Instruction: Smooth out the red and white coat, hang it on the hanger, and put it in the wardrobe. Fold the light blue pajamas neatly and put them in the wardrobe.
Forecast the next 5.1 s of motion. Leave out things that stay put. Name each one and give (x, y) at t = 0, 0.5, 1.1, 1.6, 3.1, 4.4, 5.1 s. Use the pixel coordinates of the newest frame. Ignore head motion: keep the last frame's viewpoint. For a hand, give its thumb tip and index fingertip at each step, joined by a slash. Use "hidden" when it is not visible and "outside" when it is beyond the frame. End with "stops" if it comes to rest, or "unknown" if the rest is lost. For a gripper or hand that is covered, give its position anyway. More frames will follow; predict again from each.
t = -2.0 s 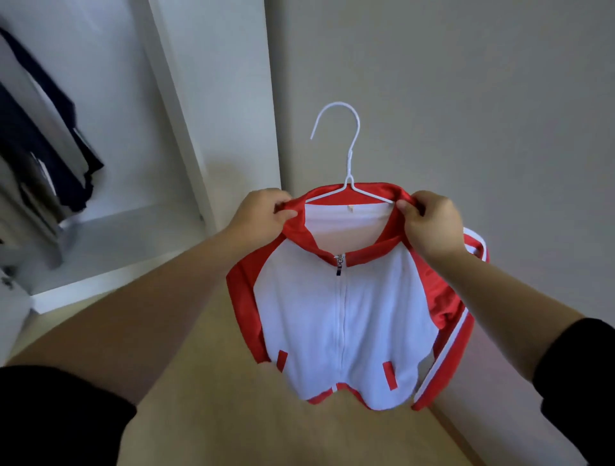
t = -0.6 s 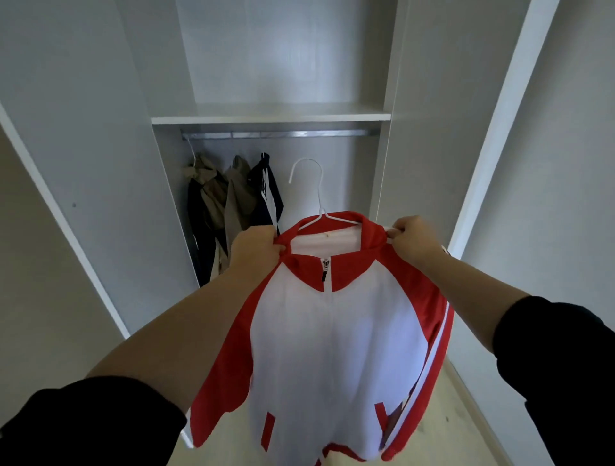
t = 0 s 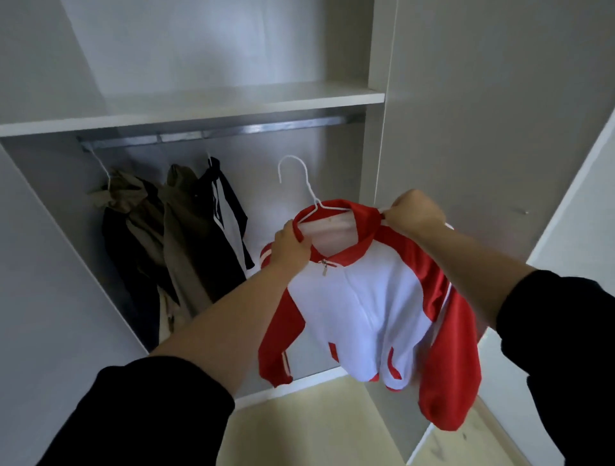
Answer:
red and white coat: (367, 298) (308, 267) (248, 220) (252, 229) hidden hidden hidden
white wire hanger: (316, 200) (276, 170) (242, 143) (241, 154) hidden hidden hidden
left hand: (306, 234)/(297, 221) (278, 216)/(280, 222) (232, 175)/(235, 178) (243, 192)/(247, 199) unknown
right hand: (380, 214)/(393, 224) (313, 186)/(318, 198) (261, 162)/(265, 168) (256, 187)/(262, 194) unknown

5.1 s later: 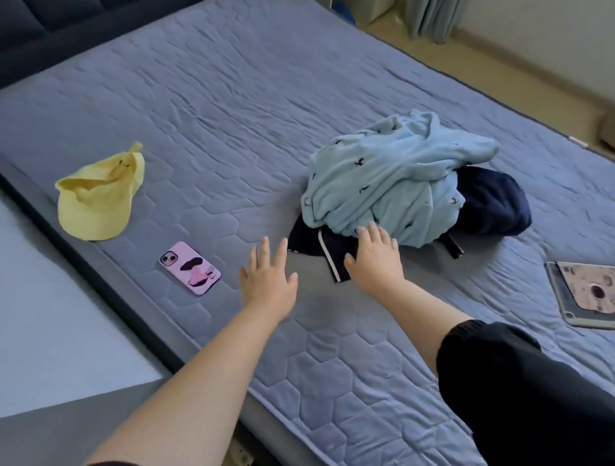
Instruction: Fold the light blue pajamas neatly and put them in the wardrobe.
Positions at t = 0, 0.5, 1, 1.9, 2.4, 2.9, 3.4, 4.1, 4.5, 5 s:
light blue pajama top: (384, 187) (384, 190) (338, 232) (109, 43) hidden hidden hidden hidden hidden hidden
left hand: (292, 269)/(280, 234) (295, 311)/(282, 282) (233, 302)/(247, 300) unknown
right hand: (348, 252)/(361, 227) (365, 248)/(369, 225) (277, 230)/(267, 221) unknown

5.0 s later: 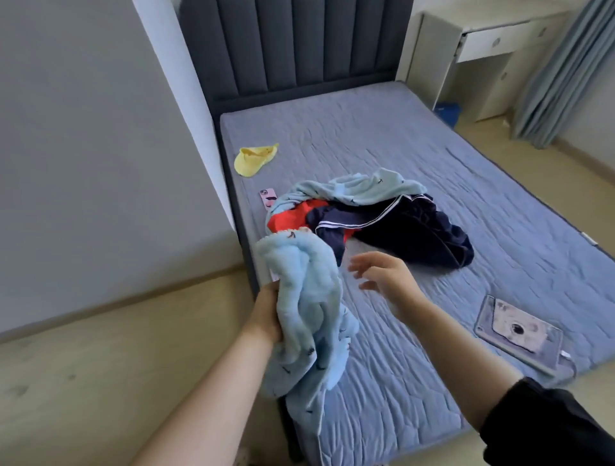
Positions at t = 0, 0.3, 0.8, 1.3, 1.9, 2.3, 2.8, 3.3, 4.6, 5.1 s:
light blue pajama top: (277, 299) (310, 301) (353, 304) (466, 267) (502, 368) (474, 400) (422, 367) (380, 290) (377, 313) (373, 317)
right hand: (367, 281)/(348, 264) (344, 328)/(333, 317) (352, 260)/(357, 255) (511, 197)/(533, 196) (561, 338)/(535, 326) (503, 315)/(504, 313) (448, 303)/(451, 303) (394, 228)/(395, 209) (474, 324)/(474, 320) (477, 363)/(477, 363)

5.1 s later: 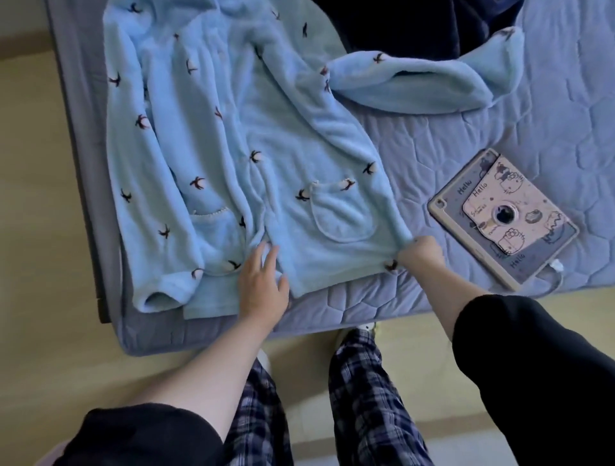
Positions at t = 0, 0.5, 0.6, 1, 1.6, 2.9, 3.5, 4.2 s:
light blue pajama top: (245, 149) (248, 156) (243, 156) (241, 160) (235, 164) (255, 171) (252, 156) (253, 148)
left hand: (279, 274)/(274, 246) (207, 283)/(201, 253) (174, 271)/(148, 240) (207, 279)/(194, 275) (166, 297)/(162, 271) (269, 175)/(263, 167) (322, 146)/(309, 116) (307, 145)/(313, 126)
right hand: (404, 255)/(406, 253) (263, 268)/(279, 242) (242, 273)/(262, 246) (266, 266)/(267, 266) (288, 274)/(291, 262) (307, 175)/(312, 177) (374, 96)/(353, 112) (348, 67)/(348, 56)

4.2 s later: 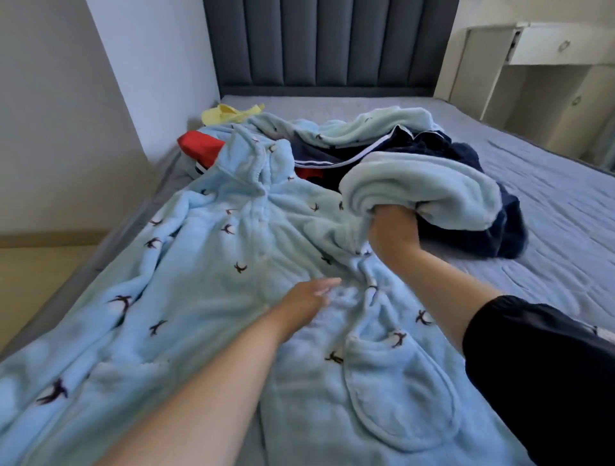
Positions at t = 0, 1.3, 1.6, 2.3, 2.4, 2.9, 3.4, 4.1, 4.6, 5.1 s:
light blue pajama top: (264, 293) (244, 299) (241, 308) (249, 307) (255, 305) (251, 289) (255, 284) (268, 282) (258, 297) (249, 319)
left hand: (329, 294)/(338, 277) (291, 334)/(276, 297) (235, 321)/(248, 323) (209, 326)/(211, 315) (198, 316)/(199, 294) (313, 254)/(304, 230) (304, 260)/(290, 237) (280, 232)/(275, 240) (277, 258)/(260, 235) (245, 356)/(245, 306)
right hand: (375, 214)/(373, 209) (347, 264)/(325, 274) (351, 286)/(352, 287) (351, 293)/(343, 295) (348, 300)/(339, 300) (351, 258)/(360, 238) (395, 253)/(393, 254) (360, 242)/(365, 257) (348, 258)/(348, 234) (317, 328)/(311, 312)

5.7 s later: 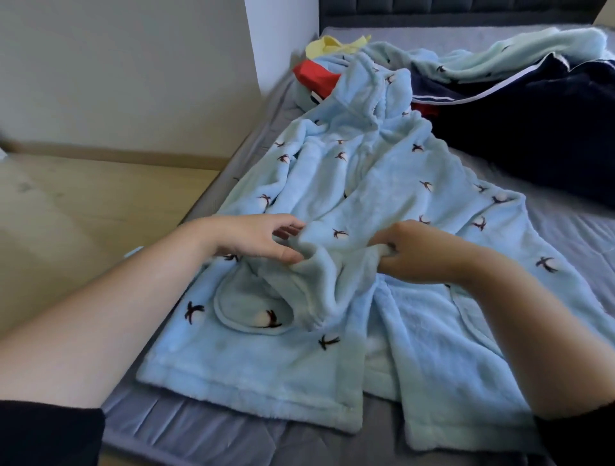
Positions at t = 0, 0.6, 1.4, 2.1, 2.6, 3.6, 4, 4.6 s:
light blue pajama top: (360, 226) (364, 229) (362, 233) (364, 233) (366, 225) (378, 226) stops
left hand: (304, 264)/(312, 235) (272, 248)/(275, 247) (259, 303)/(271, 281) (205, 253)/(181, 245) (337, 161)/(331, 151) (350, 189)/(350, 166) (319, 170)/(343, 184) (283, 206)/(287, 197)
right hand: (371, 261)/(377, 268) (364, 260)/(369, 272) (324, 339)/(293, 340) (292, 314)/(289, 264) (394, 202)/(377, 207) (432, 208)/(419, 208) (395, 233)/(370, 227) (439, 186)/(435, 198)

